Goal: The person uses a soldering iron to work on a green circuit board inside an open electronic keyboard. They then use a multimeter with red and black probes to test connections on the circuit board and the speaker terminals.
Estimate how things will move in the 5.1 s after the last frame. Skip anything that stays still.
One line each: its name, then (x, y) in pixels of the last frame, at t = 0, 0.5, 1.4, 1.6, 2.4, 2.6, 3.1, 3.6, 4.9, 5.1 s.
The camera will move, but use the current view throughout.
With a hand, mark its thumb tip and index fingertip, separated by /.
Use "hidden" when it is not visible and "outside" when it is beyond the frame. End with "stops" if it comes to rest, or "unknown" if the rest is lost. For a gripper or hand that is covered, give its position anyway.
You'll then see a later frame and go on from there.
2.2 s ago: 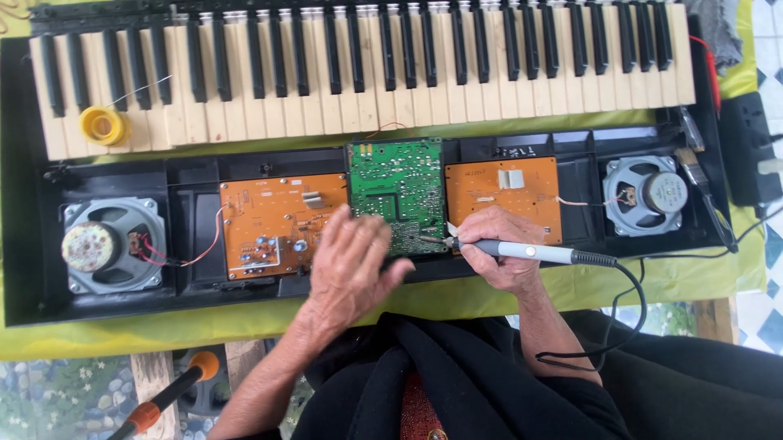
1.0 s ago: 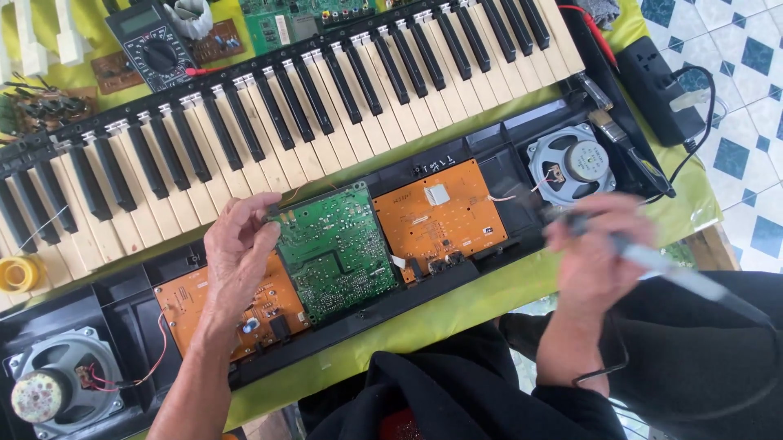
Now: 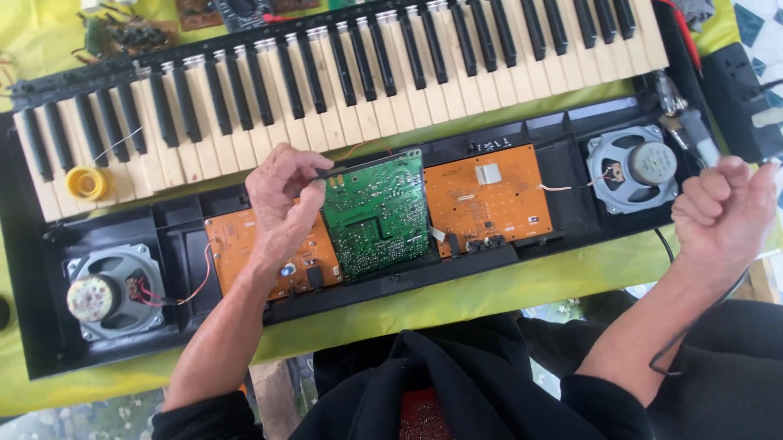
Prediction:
grey soldering iron: (699, 138) (677, 158) stops
green-backed circuit board with brown component side: (377, 215) (368, 209) (389, 150) (389, 148) (380, 195) (373, 204) (378, 216) stops
left hand: (312, 183)/(329, 168) (312, 188)/(317, 176) (399, 183)/(352, 76) (346, 137)/(343, 89) (331, 155)/(344, 138) (333, 159)/(343, 155) (341, 173)/(347, 175) (335, 169)/(343, 177) (362, 228)/(335, 180) (374, 229)/(340, 174)
right hand: (771, 164)/(725, 166) (491, 210)/(501, 181) (400, 207)/(425, 179) (376, 223)/(380, 181) (430, 161)/(421, 137) (418, 175)/(413, 124) (420, 188)/(406, 141) (421, 188)/(409, 145) (408, 171)/(406, 153) (397, 164)/(396, 161)

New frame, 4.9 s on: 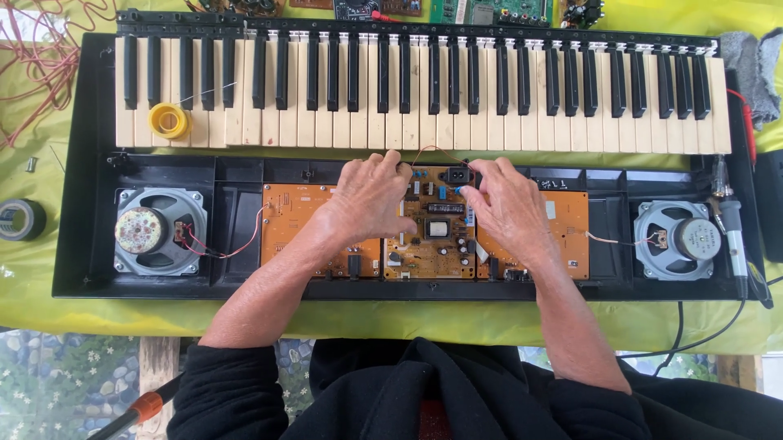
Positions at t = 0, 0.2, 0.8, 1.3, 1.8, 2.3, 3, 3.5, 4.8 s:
left hand: (413, 228)/(398, 176) (422, 231)/(403, 172) (421, 236)/(406, 171) (436, 190)/(431, 178) (426, 181)/(424, 183) (413, 235)/(431, 178) (425, 172)/(423, 178) (423, 176)/(420, 175) (441, 182)/(440, 161)
right hand: (470, 185)/(471, 169) (462, 176)/(462, 173) (438, 190)/(437, 186) (433, 188)/(436, 188) (429, 234)/(429, 179) (429, 243)/(440, 193) (434, 186)/(439, 180) (443, 162)/(441, 162) (451, 149)/(443, 146)

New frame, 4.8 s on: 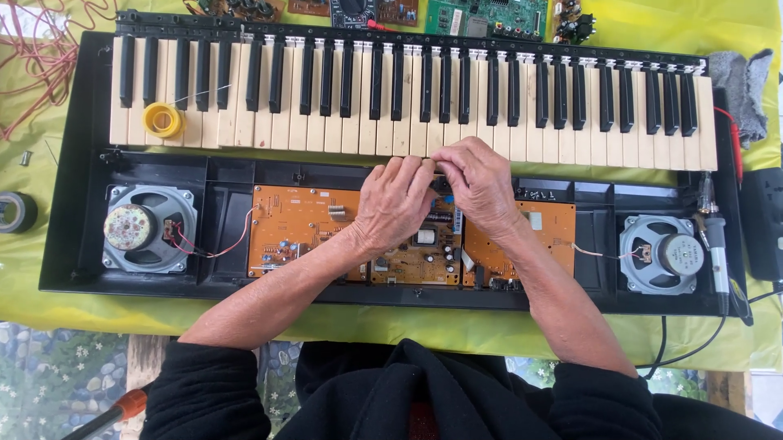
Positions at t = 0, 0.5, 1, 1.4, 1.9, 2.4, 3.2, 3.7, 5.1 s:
left hand: (430, 190)/(429, 169) (431, 188)/(433, 174) (432, 188)/(431, 173) (434, 194)/(427, 179) (428, 197)/(427, 182) (424, 196)/(426, 182) (452, 283)/(483, 234) (452, 284)/(484, 236) (453, 289)/(476, 235)
right hand: (439, 158)/(432, 154) (433, 150)/(432, 147) (437, 164)/(435, 148) (443, 168)/(434, 160) (447, 197)/(433, 174) (457, 184)/(437, 176) (458, 185)/(445, 173) (454, 153)/(443, 147) (448, 32)/(453, 32)

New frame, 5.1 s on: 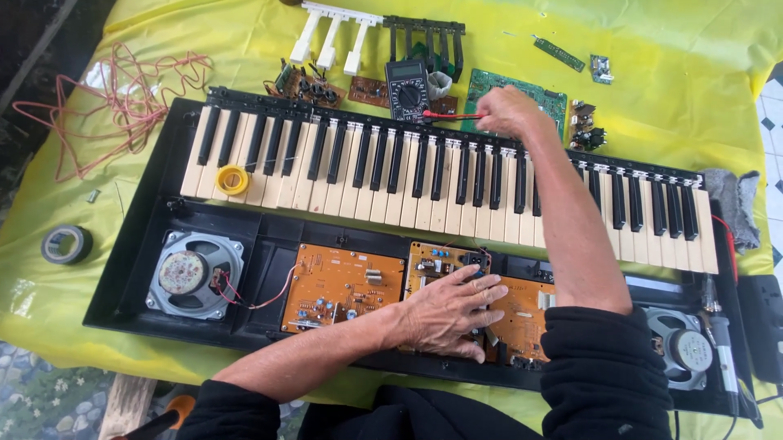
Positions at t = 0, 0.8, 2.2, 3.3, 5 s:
black multimeter: (409, 92) (414, 84) (420, 82) (416, 81) (437, 90)
red test probe with lead: (732, 254) (732, 254) (709, 139) (704, 156) (771, 186)
left hand: (483, 363)/(504, 311) (445, 123)/(436, 100) (431, 120)/(434, 116) (429, 122)/(433, 117) (538, 154)/(539, 140)
right hand: (483, 128)/(489, 129) (501, 112)/(499, 110) (695, 145)/(700, 154) (692, 164)/(693, 163) outside

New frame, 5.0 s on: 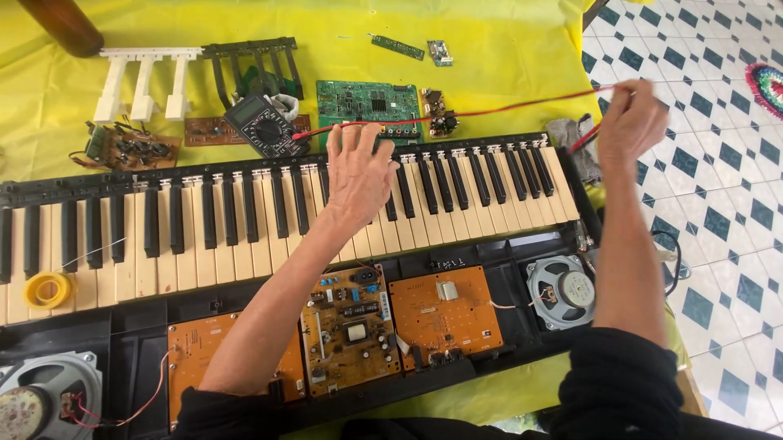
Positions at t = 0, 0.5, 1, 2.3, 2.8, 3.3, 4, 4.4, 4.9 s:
black multimeter: (266, 128) (261, 142) (281, 125) (272, 143) stops
red test probe with lead: (587, 137) (588, 150) (590, 172) (388, 128) (196, 340) (126, 426) outside outside outside
black test probe with lead: hidden hidden (591, 167) (382, 126) (199, 348) (173, 391) (152, 412) (149, 374) (158, 369)
left hand: (392, 162)/(387, 149) (280, 146)/(263, 125) (316, 141)/(262, 102) (349, 274)/(334, 252) (208, 353)/(205, 332) (157, 428)/(129, 407) outside outside outside

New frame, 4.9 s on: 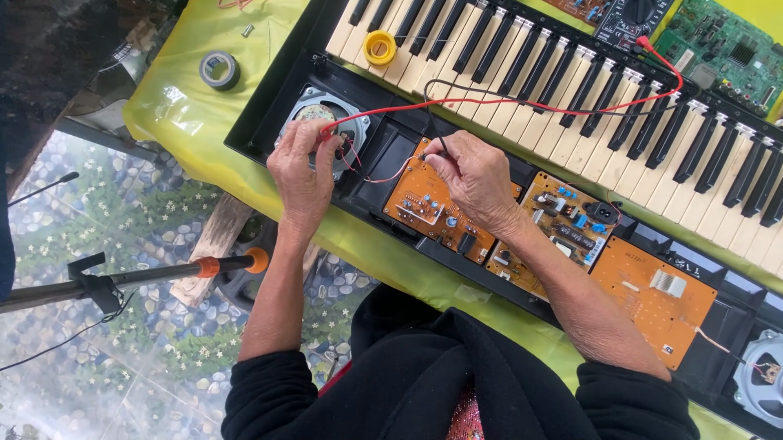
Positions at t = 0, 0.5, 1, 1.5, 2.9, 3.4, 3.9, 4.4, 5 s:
left hand: (338, 133)/(334, 123) (345, 143)/(343, 133) (338, 141)/(335, 129) (337, 141)/(334, 128) (333, 145)/(324, 124) (335, 140)/(327, 123) (343, 141)/(338, 133) (347, 142)/(342, 129) (348, 143)/(346, 135)

